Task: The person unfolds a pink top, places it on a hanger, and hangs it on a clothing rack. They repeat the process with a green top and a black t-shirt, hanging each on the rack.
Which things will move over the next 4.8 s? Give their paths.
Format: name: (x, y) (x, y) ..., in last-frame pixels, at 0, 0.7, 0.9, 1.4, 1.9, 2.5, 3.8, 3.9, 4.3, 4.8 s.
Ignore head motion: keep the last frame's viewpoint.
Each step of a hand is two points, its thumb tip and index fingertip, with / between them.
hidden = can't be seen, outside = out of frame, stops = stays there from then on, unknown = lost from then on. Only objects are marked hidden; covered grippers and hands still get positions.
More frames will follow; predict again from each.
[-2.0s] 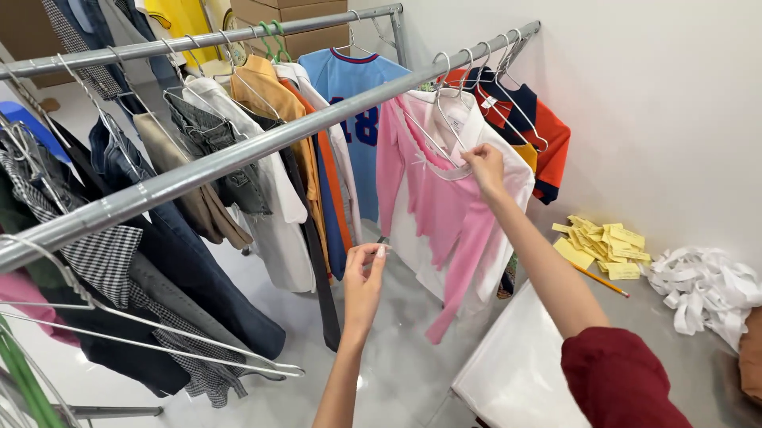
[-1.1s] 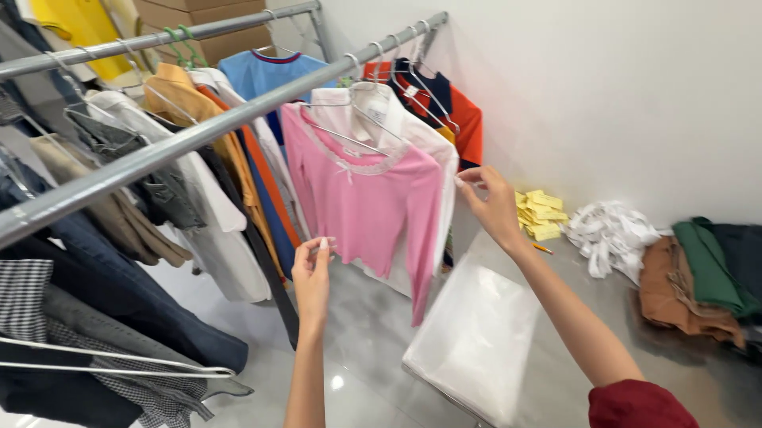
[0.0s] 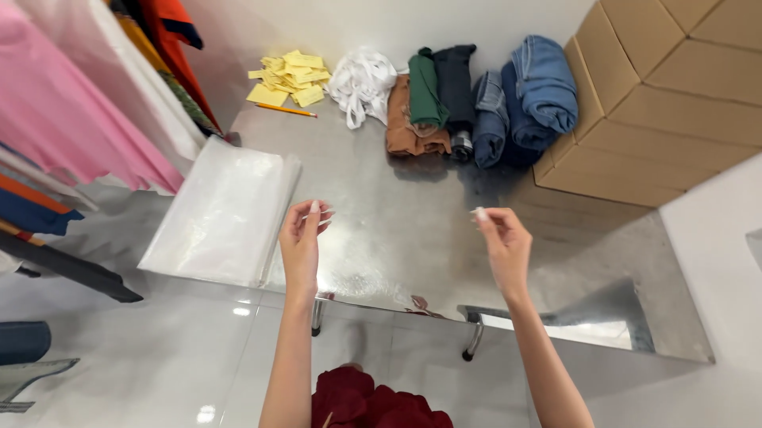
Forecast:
dark green top: (424, 89) (424, 89) (424, 89) (424, 89) (421, 82) (415, 153) (438, 282) (424, 299) (338, 332) (291, 324)
left hand: (316, 203)/(322, 204) (402, 127)/(408, 130) (404, 127)/(409, 130) (406, 145)/(411, 148) (410, 138)/(416, 142) (415, 137)/(405, 143) (404, 271)/(404, 266) (390, 265)/(390, 263) (279, 320)/(273, 313) (202, 331)/(205, 312)
right hand: (480, 215)/(479, 214) (448, 144)/(444, 147) (435, 127)/(428, 134) (434, 121)/(434, 123) (428, 109)/(428, 117) (436, 181)/(437, 183) (469, 243)/(468, 263) (449, 246)/(462, 265) (377, 248)/(371, 244) (346, 267)/(381, 260)

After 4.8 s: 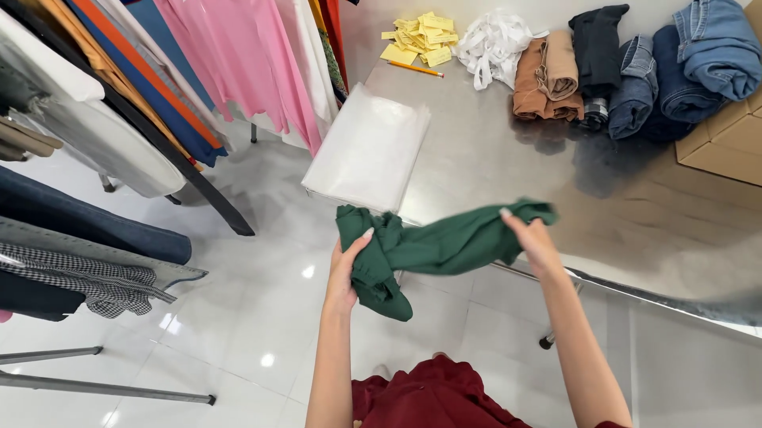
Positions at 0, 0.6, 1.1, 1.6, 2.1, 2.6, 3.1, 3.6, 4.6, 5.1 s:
dark green top: (429, 247) (362, 279) (402, 256) (434, 282) (429, 280) (431, 264) (462, 253) (423, 245) (319, 341) (279, 326)
left hand: (374, 230)/(363, 223) (357, 231)/(356, 235) (395, 262)/(373, 230) (390, 254)/(386, 246) (341, 239)/(349, 242) (368, 234)/(353, 221) (437, 258)/(446, 284) (366, 238)/(369, 242) (255, 271)/(259, 269) (144, 298)/(139, 313)
right hand: (486, 205)/(509, 209) (371, 284)/(377, 222) (404, 237)/(404, 232) (473, 271)/(488, 258) (520, 261)/(516, 254) (522, 225)/(494, 231) (516, 212)/(480, 200) (476, 222)/(448, 217) (367, 290)/(359, 280) (356, 242)/(355, 246)

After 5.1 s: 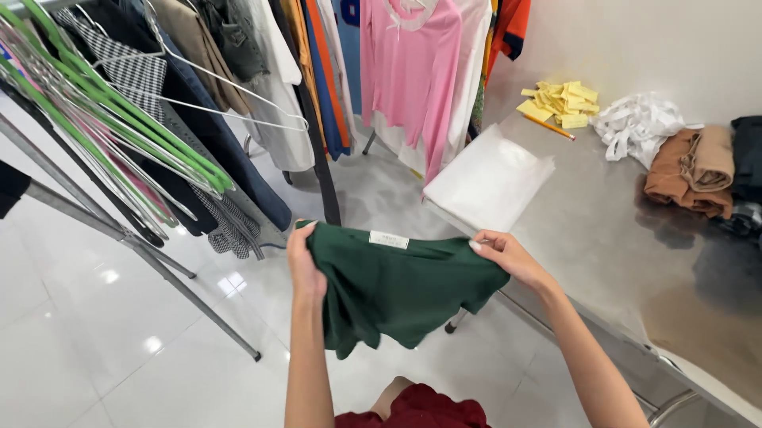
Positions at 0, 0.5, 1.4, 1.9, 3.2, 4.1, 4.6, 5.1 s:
dark green top: (399, 285) (378, 268) (310, 216) (330, 221) (432, 290) (397, 281) (425, 279) (432, 288)
white wire hanger: (190, 86) (190, 86) (164, 87) (224, 72) (527, 178) (424, 233) (424, 248) (435, 231)
left hand: (312, 225)/(305, 234) (276, 210)/(279, 216) (258, 162)/(262, 175) (267, 144)/(269, 159) (363, 235)/(368, 242) (317, 231)/(321, 234) (362, 244)/(360, 240) (371, 228)/(367, 232)
right hand: (472, 247)/(469, 251) (419, 192)/(412, 196) (278, 124)/(277, 141) (349, 126)/(343, 138) (555, 208)/(541, 205) (453, 228)/(451, 236) (453, 240)/(455, 252) (473, 234)/(460, 214)

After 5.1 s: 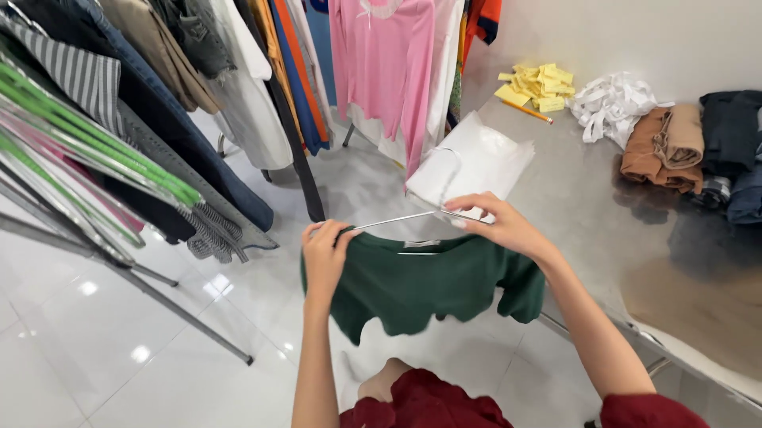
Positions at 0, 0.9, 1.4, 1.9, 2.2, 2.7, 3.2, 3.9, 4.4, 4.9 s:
dark green top: (423, 283) (356, 157) (345, 75) (369, 68) stops
white wire hanger: (423, 226) (369, 44) outside outside outside outside outside hidden hidden hidden
left hand: (356, 228)/(352, 233) (326, 74)/(325, 64) (313, 28)/(318, 27) (322, 41)/(326, 41) (333, 48)/(337, 48) (410, 124)/(414, 122) (512, 174)/(519, 175) (602, 123)/(605, 127) (635, 117)/(636, 122) (635, 114)/(636, 118)
right hand: (461, 228)/(447, 208) (424, 84)/(416, 88) (389, 6)/(385, 9) (405, 5)/outside (446, 28)/(452, 11) (516, 128)/(518, 108) (643, 196)/(632, 185) (679, 166)/(675, 165) (686, 166)/(674, 171) (716, 151)/(706, 178)

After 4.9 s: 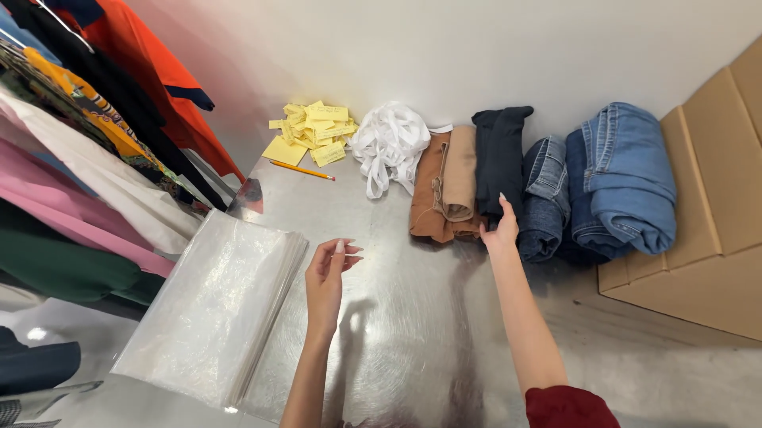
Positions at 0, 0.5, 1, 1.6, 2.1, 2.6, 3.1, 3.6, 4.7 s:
black t-shirt: (499, 160) (505, 229) outside outside outside outside outside outside outside
left hand: (340, 243)/(350, 240) (336, 285)/(348, 281) (215, 414)/(239, 359) outside outside outside outside outside outside
right hand: (499, 192)/(506, 211) (529, 244)/(525, 237) outside outside outside outside outside outside outside

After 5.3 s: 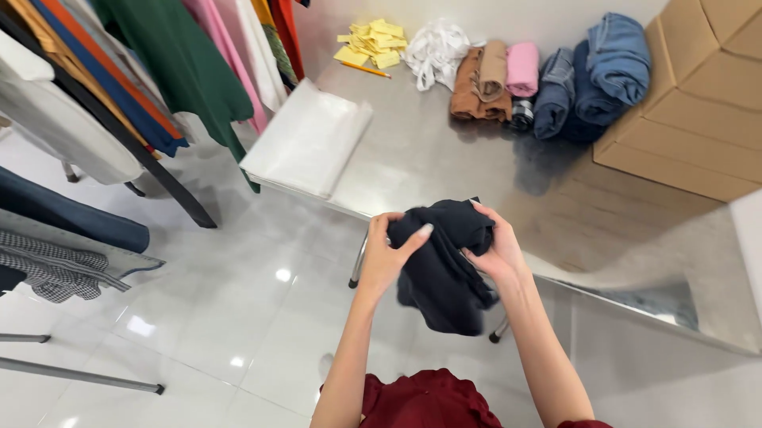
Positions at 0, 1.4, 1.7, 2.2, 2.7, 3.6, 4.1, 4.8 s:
black t-shirt: (443, 264) (437, 309) (446, 289) (437, 299) (379, 318) (91, 276) outside outside
left hand: (429, 234)/(405, 219) (450, 265)/(433, 266) (444, 278)/(445, 268) (451, 254)/(437, 252) (360, 244)/(374, 240) outside outside outside
right hand: (470, 204)/(466, 212) (448, 237)/(439, 227) (453, 241)/(445, 231) (457, 236)/(455, 212) (364, 262)/(361, 249) (152, 180)/(152, 186) outside outside

